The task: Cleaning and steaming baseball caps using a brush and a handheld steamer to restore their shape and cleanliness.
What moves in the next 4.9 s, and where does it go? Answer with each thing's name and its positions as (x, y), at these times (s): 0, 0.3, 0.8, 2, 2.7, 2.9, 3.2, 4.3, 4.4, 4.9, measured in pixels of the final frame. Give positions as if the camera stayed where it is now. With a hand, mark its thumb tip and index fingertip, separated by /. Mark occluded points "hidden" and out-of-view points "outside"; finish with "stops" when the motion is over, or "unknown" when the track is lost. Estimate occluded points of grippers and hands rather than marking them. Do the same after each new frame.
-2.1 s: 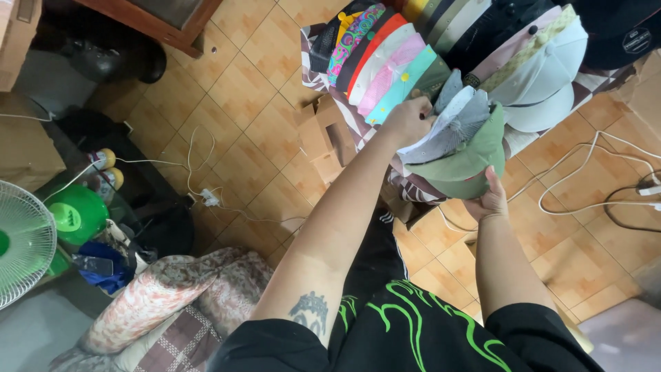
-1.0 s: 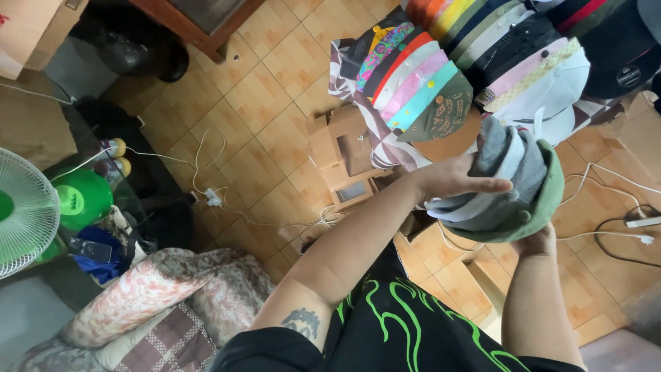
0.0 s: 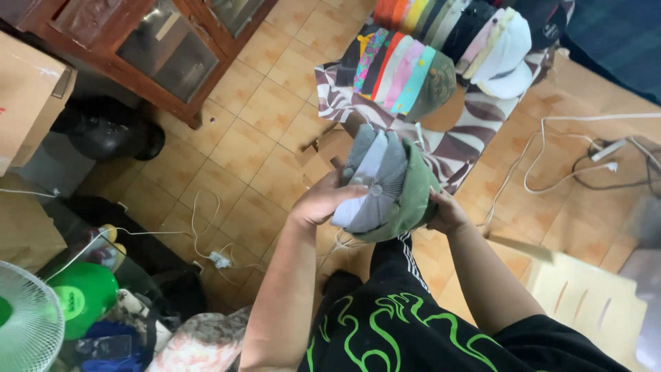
stack of green and gray caps: (384, 186) (364, 220) (337, 216) (188, 239) (199, 224) (204, 219) (209, 214) (208, 198) stops
left hand: (368, 190)/(366, 167) (343, 242)/(349, 211) (318, 232)/(321, 223) (151, 260)/(147, 253) (124, 341)/(117, 361) (135, 343)/(126, 354) (115, 355)/(113, 366) unknown
right hand: (428, 190)/(416, 184) (405, 216)/(398, 212) (375, 196)/(369, 195) (222, 221)/(227, 228) (221, 212)/(215, 219) (225, 210)/(220, 215) (230, 205)/(225, 208) (236, 182)/(228, 179) (235, 182)/(228, 179) (231, 179)/(222, 177)

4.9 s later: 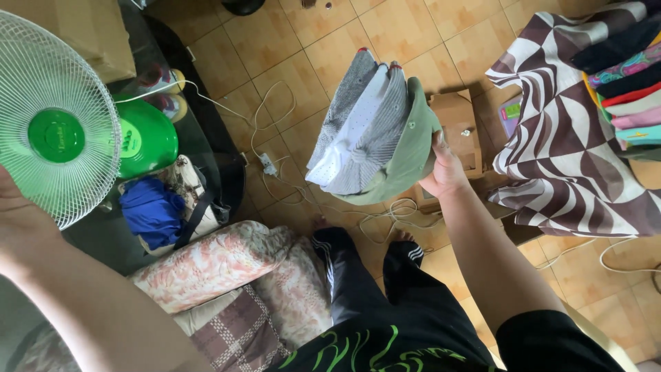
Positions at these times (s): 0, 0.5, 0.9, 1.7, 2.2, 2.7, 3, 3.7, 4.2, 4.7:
stack of green and gray caps: (377, 132) (381, 133) (391, 129) (401, 137) (403, 139) (402, 141) (397, 143) (393, 144) (397, 142) (398, 143)
black smartphone: hidden (9, 156) (36, 98) (23, 106) (12, 106) (18, 134) (18, 113) (15, 105) (20, 104) (19, 96)
right hand: (438, 132)/(411, 117) (445, 137)/(412, 121) (453, 138)/(418, 121) (464, 143)/(426, 122) (465, 148)/(432, 124) (465, 149)/(434, 125) (461, 148)/(428, 123) (459, 150)/(426, 125) (463, 148)/(427, 119) (463, 150)/(430, 116)

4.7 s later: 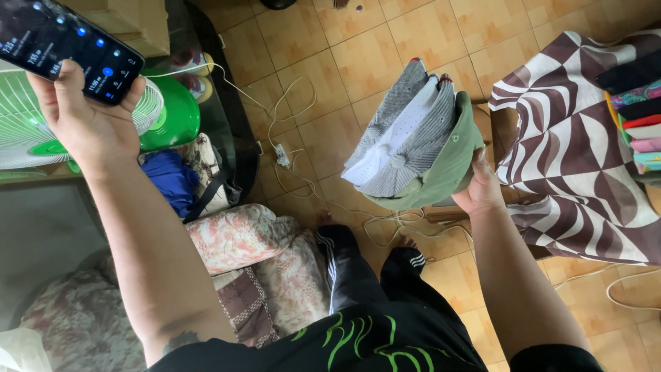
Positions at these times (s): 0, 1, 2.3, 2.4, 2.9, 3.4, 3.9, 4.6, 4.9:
stack of green and gray caps: (415, 139) (418, 133) (414, 133) (415, 132) (416, 136) (421, 133) (411, 130) (396, 142) (414, 145)
black smartphone: (70, 50) (84, 33) (77, 31) (79, 31) (93, 63) (174, 183) (160, 186) (184, 150) (163, 107)
left hand: (72, 67)/(41, 45) (39, 65)/(37, 30) (110, 80)/(61, 21) (112, 79)/(64, 21) (102, 102)/(112, 69) (161, 190)/(172, 182) (166, 194)/(162, 189) (177, 158)/(187, 156) (162, 127)/(169, 121)
right hand: (480, 150)/(449, 117) (485, 145)/(453, 119) (485, 146)/(452, 121) (487, 145)/(453, 121) (481, 149)/(451, 115) (484, 149)/(454, 141) (465, 142)/(433, 141) (444, 156)/(418, 152) (468, 159)/(441, 151)

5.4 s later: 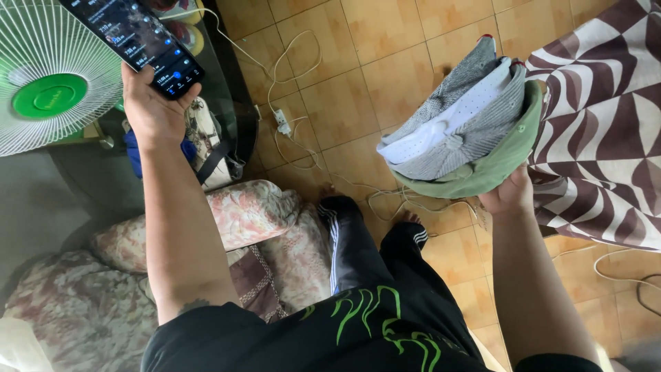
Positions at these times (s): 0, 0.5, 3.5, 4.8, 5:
stack of green and gray caps: (467, 126) (469, 127) (513, 151) outside outside
left hand: (151, 73)/(139, 46) (114, 67)/(138, 40) (248, 115)/(259, 99) outside outside
right hand: (526, 154)/(491, 135) (528, 159)/(495, 131) (576, 199)/(551, 190) outside outside

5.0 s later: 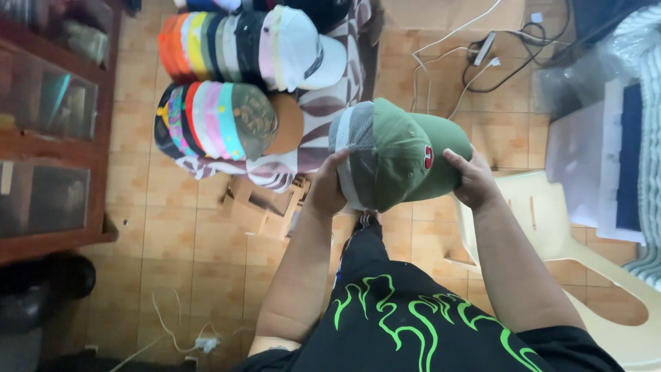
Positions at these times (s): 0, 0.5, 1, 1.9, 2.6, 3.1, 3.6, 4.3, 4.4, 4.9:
stack of green and gray caps: (398, 155) (450, 57) outside outside outside outside outside outside outside outside
left hand: (357, 145)/(360, 148) (417, 13)/(414, 32) outside outside outside outside outside outside outside outside
right hand: (442, 151)/(447, 140) (512, 68)/(508, 66) outside outside outside outside outside outside outside outside

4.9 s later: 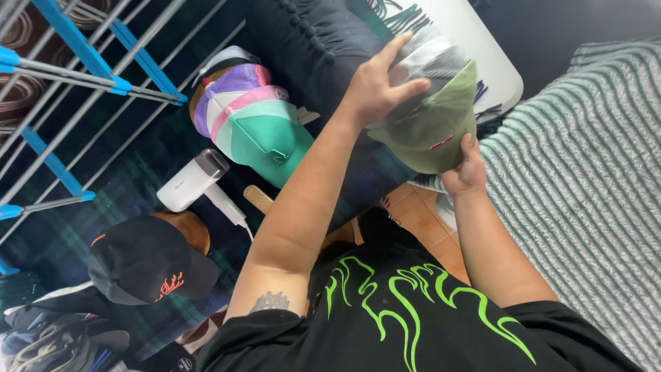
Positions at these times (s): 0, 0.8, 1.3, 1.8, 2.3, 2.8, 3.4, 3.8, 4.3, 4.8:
stack of green and gray caps: (430, 103) (652, 115) (497, 62) (445, 38) (456, 59) (456, 59) (456, 59) (456, 59) hidden hidden
wooden brush: (259, 199) (259, 199) (259, 199) (259, 199) (259, 199) (259, 199) (259, 199) (259, 199) (264, 202) (133, 280)
left hand: (426, 84)/(409, 36) (567, 145)/(560, 115) (458, 123)/(449, 100) (353, 136)/(339, 128) (348, 126)/(325, 121) (349, 126)/(333, 125) (355, 127)/(340, 120) (285, 238)/(279, 229) (186, 301)/(179, 294) (164, 293)/(150, 278)
right hand: (468, 134)/(465, 124) (598, 173)/(612, 159) (537, 103)/(530, 93) (497, 52)/(490, 48) (488, 72)/(491, 60) (399, 110)/(414, 101) (409, 103)/(418, 94) (345, 200)/(340, 189) (278, 212)/(264, 190) (165, 282)/(141, 275)

